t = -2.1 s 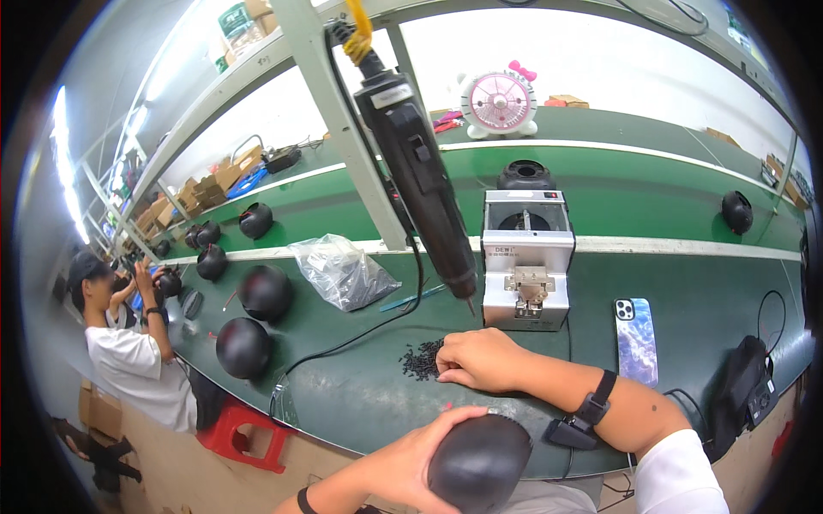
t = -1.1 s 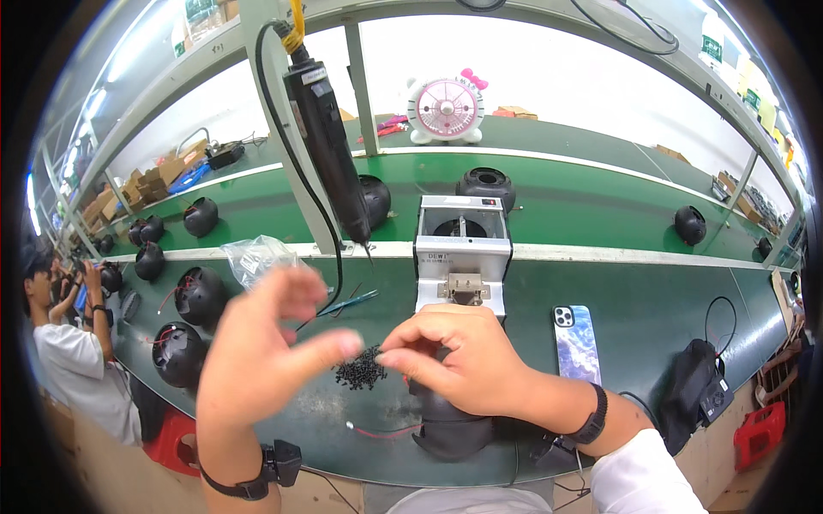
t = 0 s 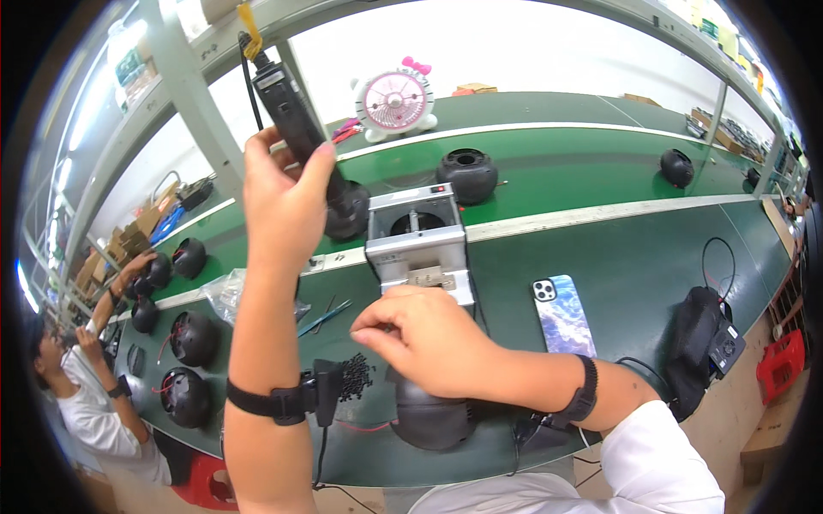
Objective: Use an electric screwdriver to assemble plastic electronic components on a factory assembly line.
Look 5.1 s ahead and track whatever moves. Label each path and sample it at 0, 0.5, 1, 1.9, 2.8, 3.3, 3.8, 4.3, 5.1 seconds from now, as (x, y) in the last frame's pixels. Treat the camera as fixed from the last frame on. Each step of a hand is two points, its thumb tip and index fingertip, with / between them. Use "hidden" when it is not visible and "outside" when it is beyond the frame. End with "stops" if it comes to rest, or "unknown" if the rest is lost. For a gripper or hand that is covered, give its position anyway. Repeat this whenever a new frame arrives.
black electric screwdriver with yellow trigger: (301, 131) (227, 248) (205, 274) (352, 255) (359, 286) (332, 281) (316, 296) (285, 226) (323, 200)
round black plastic housing with red wires: (432, 409) (432, 409) (432, 409) (437, 408) (423, 393) (435, 396) (447, 410) (434, 418) (436, 400)
left hand: (328, 140)/(292, 131) (131, 205)/(234, 179) (91, 317)/(206, 228) (181, 305)/(346, 233) (293, 324)/(349, 268) (254, 295)/(323, 261) (253, 293)/(325, 279) (119, 290)/(259, 233) (126, 269)/(271, 215)
right hand: (363, 335)/(364, 328) (366, 356)/(362, 343) (365, 368)/(375, 357) (403, 332)/(385, 314) (402, 424)/(383, 330) (410, 429)/(392, 351) (383, 392)/(397, 379) (384, 385)/(379, 368) (391, 396)/(420, 359)

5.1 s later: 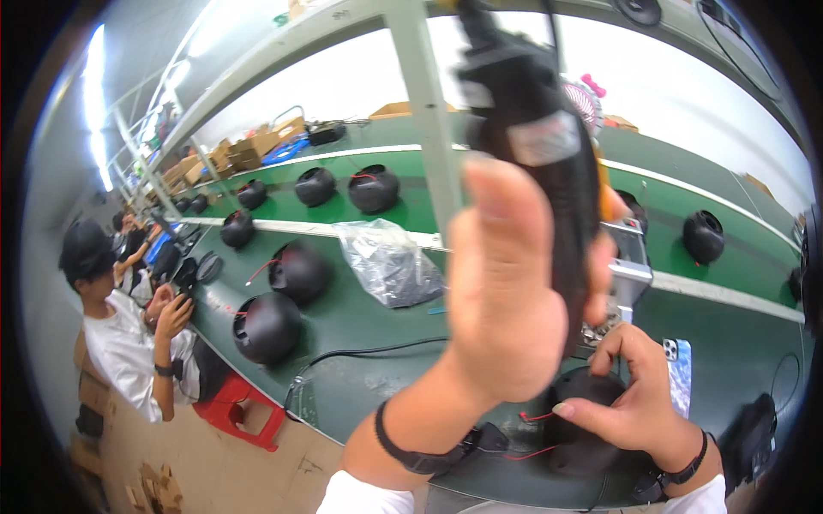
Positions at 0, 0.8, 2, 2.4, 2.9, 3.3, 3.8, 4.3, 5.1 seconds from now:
black electric screwdriver with yellow trigger: (547, 186) (707, 321) (641, 209) (564, 289) (502, 243) (507, 246) (561, 296) (597, 361) (515, 369)
round black plastic housing with red wires: (585, 421) (576, 434) (557, 437) (578, 426) (585, 431) (580, 436) (593, 429) (583, 428) (588, 422)
left hand: (426, 146)/(600, 191) (703, 349)/(696, 298) (626, 241)/(663, 261) (544, 291)/(589, 301) (360, 243)/(564, 247) (270, 259)/(592, 222) (396, 237)/(612, 267) (546, 410)/(609, 356) (440, 414)/(548, 254)
right hand: (558, 408)/(600, 379) (534, 508)/(544, 490) (554, 453)/(573, 444) (560, 442)/(591, 430) (553, 417)/(563, 372) (544, 418)/(552, 404) (581, 395)/(567, 362) (573, 390)/(567, 373) (580, 382)/(581, 371)

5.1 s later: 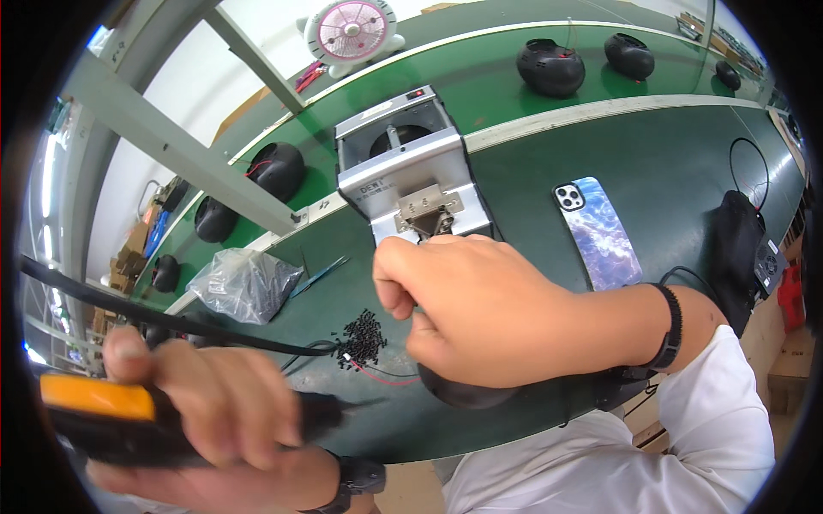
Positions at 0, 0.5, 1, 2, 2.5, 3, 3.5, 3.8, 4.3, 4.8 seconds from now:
black electric screwdriver with yellow trigger: (161, 424) (249, 359) (181, 378) (151, 413) (227, 359) (275, 393) (406, 357) (371, 237) (130, 229) (130, 229)
round black plastic housing with red wires: (465, 360) (467, 371) (471, 375) (478, 382) (477, 372) (482, 375) (508, 355) (486, 330) (385, 421) (199, 206)
left hand: (93, 472)/(125, 316) (206, 400)/(260, 322) (103, 431)/(155, 322) unknown
right hand: (428, 319)/(421, 307) (423, 360)/(407, 357) (390, 395)/(383, 363) (407, 359)/(382, 326) (403, 344)/(398, 299) (406, 360)/(425, 322) (438, 354)/(411, 304) (414, 279)/(407, 251) (409, 307)/(402, 265) (414, 358)/(417, 347)

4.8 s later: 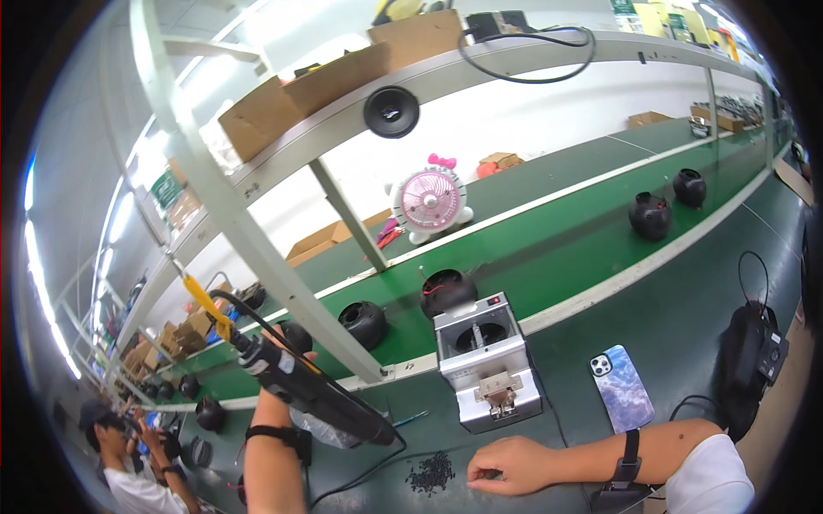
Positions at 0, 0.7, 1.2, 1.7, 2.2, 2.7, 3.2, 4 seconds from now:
round black plastic housing with red wires: (293, 339) (378, 343) stops
round black plastic housing with red wires: (447, 296) (447, 296) (477, 287) (377, 286) (296, 450) (304, 466) stops
round black plastic housing with red wires: (271, 370) (271, 370) (271, 370) (271, 370) (271, 370) (271, 370) (288, 359) (283, 456)
left hand: (312, 360)/(284, 336) (356, 389)/(337, 376) (459, 326)/(483, 275) (375, 319)/(362, 237) (311, 480)/(295, 416) (308, 485)/(298, 427) (297, 363)/(286, 324) (267, 473)/(231, 409)
right hand: (473, 487)/(476, 480) (467, 495)/(469, 488) (468, 501)/(469, 495) (470, 495)/(473, 488) (476, 489)/(480, 482) (481, 490)/(486, 483) (471, 484)/(477, 477) outside/(443, 470)

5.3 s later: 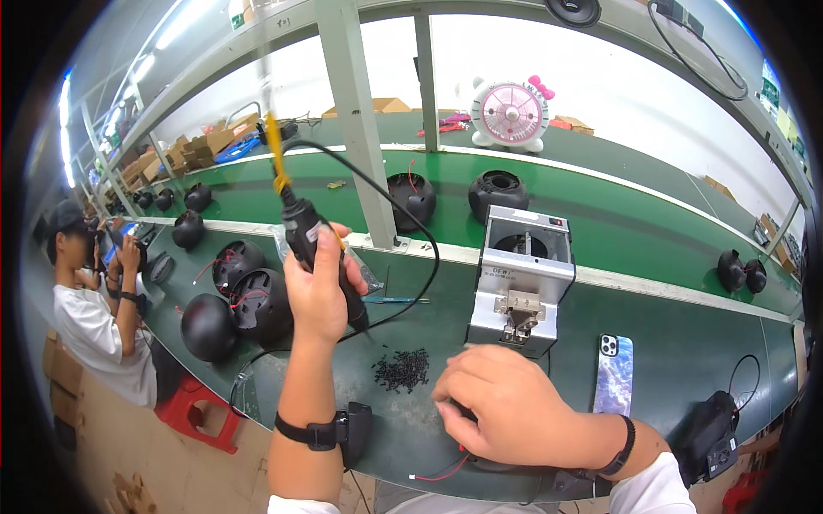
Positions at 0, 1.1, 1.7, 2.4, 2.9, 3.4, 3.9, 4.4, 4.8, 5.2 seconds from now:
black electric screwdriver with yellow trigger: (324, 263) (314, 210) (309, 217) (426, 231) (505, 270) (486, 268) (342, 256) (335, 278) (357, 223) (346, 210)
round black plastic housing with red wires: (486, 424) (497, 408) (503, 411) (512, 413) (503, 410) (505, 406) (509, 410) (501, 413) (501, 419) (505, 413)
left hand: (323, 227)/(344, 234) (182, 191)/(357, 162) (177, 219)/(364, 176) (260, 250)/(479, 246) (551, 318)/(530, 262) (542, 299)/(517, 256) (362, 246)/(381, 247) (308, 261)/(359, 265) (229, 179)/(403, 204) (222, 176)/(394, 177)
right hand: (445, 408)/(453, 400) (444, 374)/(455, 364) (448, 386)/(477, 373) (463, 427)/(472, 365) (471, 382)/(485, 341) (469, 380)/(483, 333) (459, 400)/(469, 352) (448, 411)/(457, 373) (444, 390)/(435, 331) (457, 365)/(454, 354)

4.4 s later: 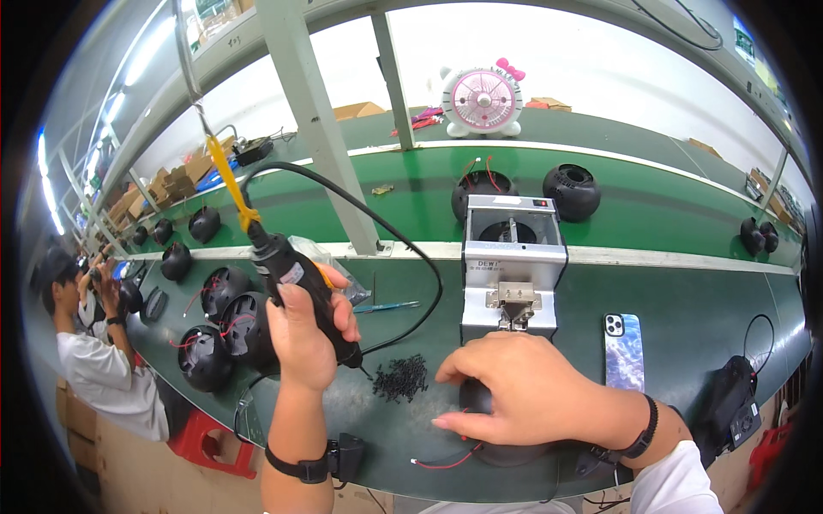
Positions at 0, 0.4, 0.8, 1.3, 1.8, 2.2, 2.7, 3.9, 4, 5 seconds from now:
black electric screwdriver with yellow trigger: (306, 298) (286, 245) (276, 232) (238, 247) (284, 233) (239, 301) (367, 335) (452, 245) (452, 245) (299, 257)
round black plastic housing with red wires: (504, 418) (501, 425) (507, 418) (507, 413) (509, 415) (495, 424) (495, 416) (489, 381) (492, 379) hidden
left hand: (273, 285)/(335, 279) (157, 218)/(349, 210) (153, 215)/(336, 182) (113, 245)/(280, 171) (151, 243)/(353, 197) (103, 265)/(281, 187) outside/(490, 274) (366, 284)/(496, 252) (368, 289)/(498, 247) (204, 241)/(342, 219)
right hand: (447, 422)/(452, 380) (439, 401)/(421, 340) (450, 373)/(445, 361) (449, 371)/(454, 356) (447, 385)/(466, 365) (460, 497)/(472, 487) (459, 504)/(469, 491) (458, 436)/(458, 419) (458, 436)/(458, 419) (439, 409)/(428, 367)

